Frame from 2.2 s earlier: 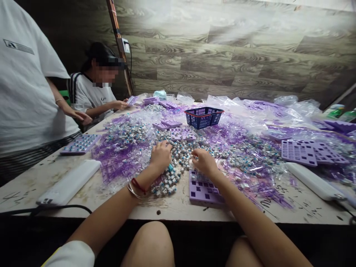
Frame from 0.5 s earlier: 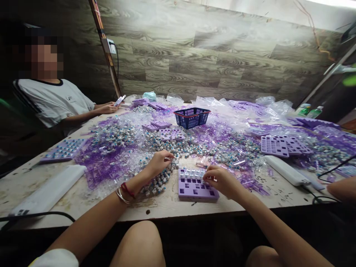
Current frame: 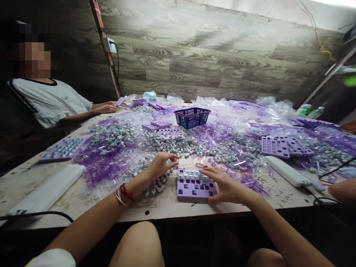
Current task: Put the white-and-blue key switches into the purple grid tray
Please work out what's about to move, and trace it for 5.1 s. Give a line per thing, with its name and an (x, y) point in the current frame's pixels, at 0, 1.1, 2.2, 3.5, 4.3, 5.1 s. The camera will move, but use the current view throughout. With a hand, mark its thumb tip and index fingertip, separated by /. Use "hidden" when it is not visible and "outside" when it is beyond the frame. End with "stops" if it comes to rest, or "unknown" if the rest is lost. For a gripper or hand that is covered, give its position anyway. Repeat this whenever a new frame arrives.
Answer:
left hand: (177, 163)/(179, 160) (192, 176)/(195, 166) (191, 188)/(200, 181) (191, 187)/(191, 189) (181, 164)/(184, 166) (172, 158)/(178, 155)
right hand: (210, 201)/(198, 171) (194, 175)/(191, 175) (202, 183)/(198, 180) (201, 180)/(201, 189) (202, 182)/(200, 191) (179, 167)/(181, 167)

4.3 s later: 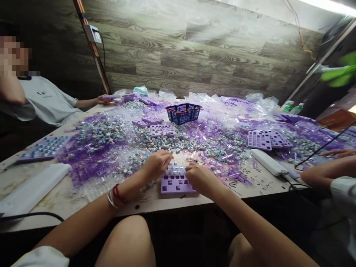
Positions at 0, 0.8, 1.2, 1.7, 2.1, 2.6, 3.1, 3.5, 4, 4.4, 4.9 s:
left hand: (171, 160)/(174, 162) (162, 155)/(168, 151) (163, 155)/(169, 153) (165, 158)/(170, 158) (166, 160)/(171, 160) (167, 163)/(171, 163) (167, 163)/(170, 161) (168, 163)/(172, 159) (180, 175)/(183, 163) (182, 175)/(181, 170) (181, 179)/(183, 175)
right hand: (191, 177)/(190, 185) (170, 164)/(171, 163) (178, 160)/(174, 158) (189, 175)/(181, 173) (183, 180)/(179, 180) (186, 177)/(183, 178) (184, 175)/(182, 178) (183, 175)/(181, 179) (182, 174)/(179, 172) (184, 175)/(181, 174) (186, 178)/(184, 178)

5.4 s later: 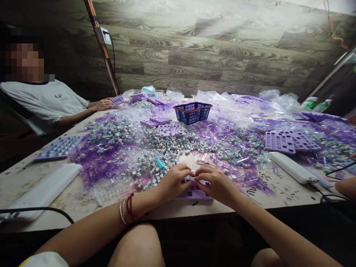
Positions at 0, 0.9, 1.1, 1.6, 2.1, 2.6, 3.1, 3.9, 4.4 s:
left hand: (193, 181)/(195, 178) (194, 181)/(195, 180) (194, 181)/(196, 181) (193, 182)/(193, 185) (192, 182)/(191, 185) (167, 158)/(169, 157) (170, 160)/(168, 159) (179, 164)/(184, 159) (179, 165)/(183, 161)
right hand: (197, 181)/(194, 184) (196, 180)/(196, 186) (196, 180)/(196, 186) (196, 180)/(196, 187) (196, 180)/(194, 188) (190, 166)/(186, 165) (179, 164)/(176, 163) (191, 181)/(184, 183) (191, 181)/(184, 183)

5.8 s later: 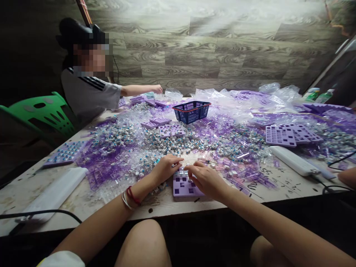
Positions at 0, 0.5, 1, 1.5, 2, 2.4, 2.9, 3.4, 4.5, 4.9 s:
purple grid tray: (190, 185) (190, 185) (190, 185) (190, 185) (190, 185) (190, 185) (190, 185) (196, 186) (201, 205) (199, 208)
left hand: (180, 164)/(184, 160) (180, 165)/(184, 161) (188, 166)/(184, 163) (190, 177)/(187, 174) (190, 179)/(187, 176) (191, 179)/(188, 180) (190, 181)/(188, 183) (190, 182)/(189, 179) (200, 208)/(205, 186) (198, 212)/(202, 181)
right hand: (192, 173)/(185, 173) (192, 174)/(184, 174) (190, 171)/(187, 166) (193, 177)/(189, 174) (193, 180)/(189, 177) (192, 179)/(192, 185) (193, 179)/(191, 184) (195, 173)/(192, 169) (197, 205)/(189, 191) (197, 204)/(186, 187)

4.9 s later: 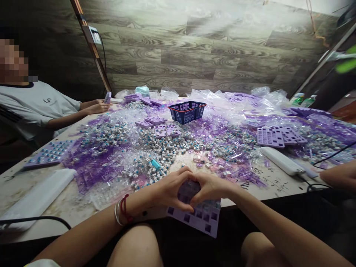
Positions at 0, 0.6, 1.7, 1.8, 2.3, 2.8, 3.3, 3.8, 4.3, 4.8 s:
purple grid tray: (195, 210) (193, 200) (193, 187) stops
left hand: (194, 213)/(198, 182) (188, 191)/(190, 174) (167, 167)/(171, 168) (169, 167)/(172, 167) (181, 171)/(179, 171) (177, 162)/(175, 161) (176, 157)/(174, 158) (176, 158)/(175, 158) (179, 158)/(177, 160) (179, 160)/(177, 160)
right hand: (192, 206)/(181, 188) (190, 197)/(186, 183) (187, 172)/(181, 166) (186, 172)/(180, 166) (183, 172)/(178, 172) (183, 168)/(180, 166) (176, 169)/(173, 169) (187, 177)/(184, 179) (187, 181)/(184, 185) (189, 179)/(187, 182)

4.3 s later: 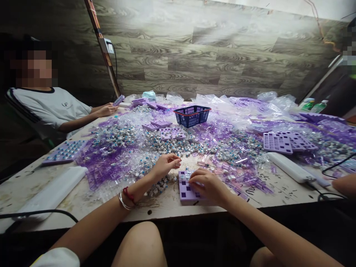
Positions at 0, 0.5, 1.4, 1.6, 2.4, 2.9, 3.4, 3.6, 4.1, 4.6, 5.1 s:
purple grid tray: (197, 188) (197, 188) (197, 188) (197, 188) (197, 188) (197, 188) (197, 188) (197, 188) (197, 188) (200, 190) (203, 204)
left hand: (184, 160)/(181, 162) (184, 161)/(181, 162) (191, 180)/(192, 167) (191, 182)/(193, 169) (190, 184)/(188, 180) (191, 183)/(189, 180) (190, 184)/(189, 185) (190, 184)/(189, 187) (190, 183)/(188, 182) (190, 189)/(190, 173) (197, 209)/(201, 179)
right hand: (191, 183)/(188, 186) (193, 180)/(191, 184) (189, 181)/(188, 180) (192, 180)/(190, 181) (193, 182)/(192, 183) (193, 182)/(190, 185) (191, 180)/(192, 190) (194, 180)/(195, 190) (193, 182)/(192, 189) (193, 185)/(188, 170) (195, 202)/(191, 189)

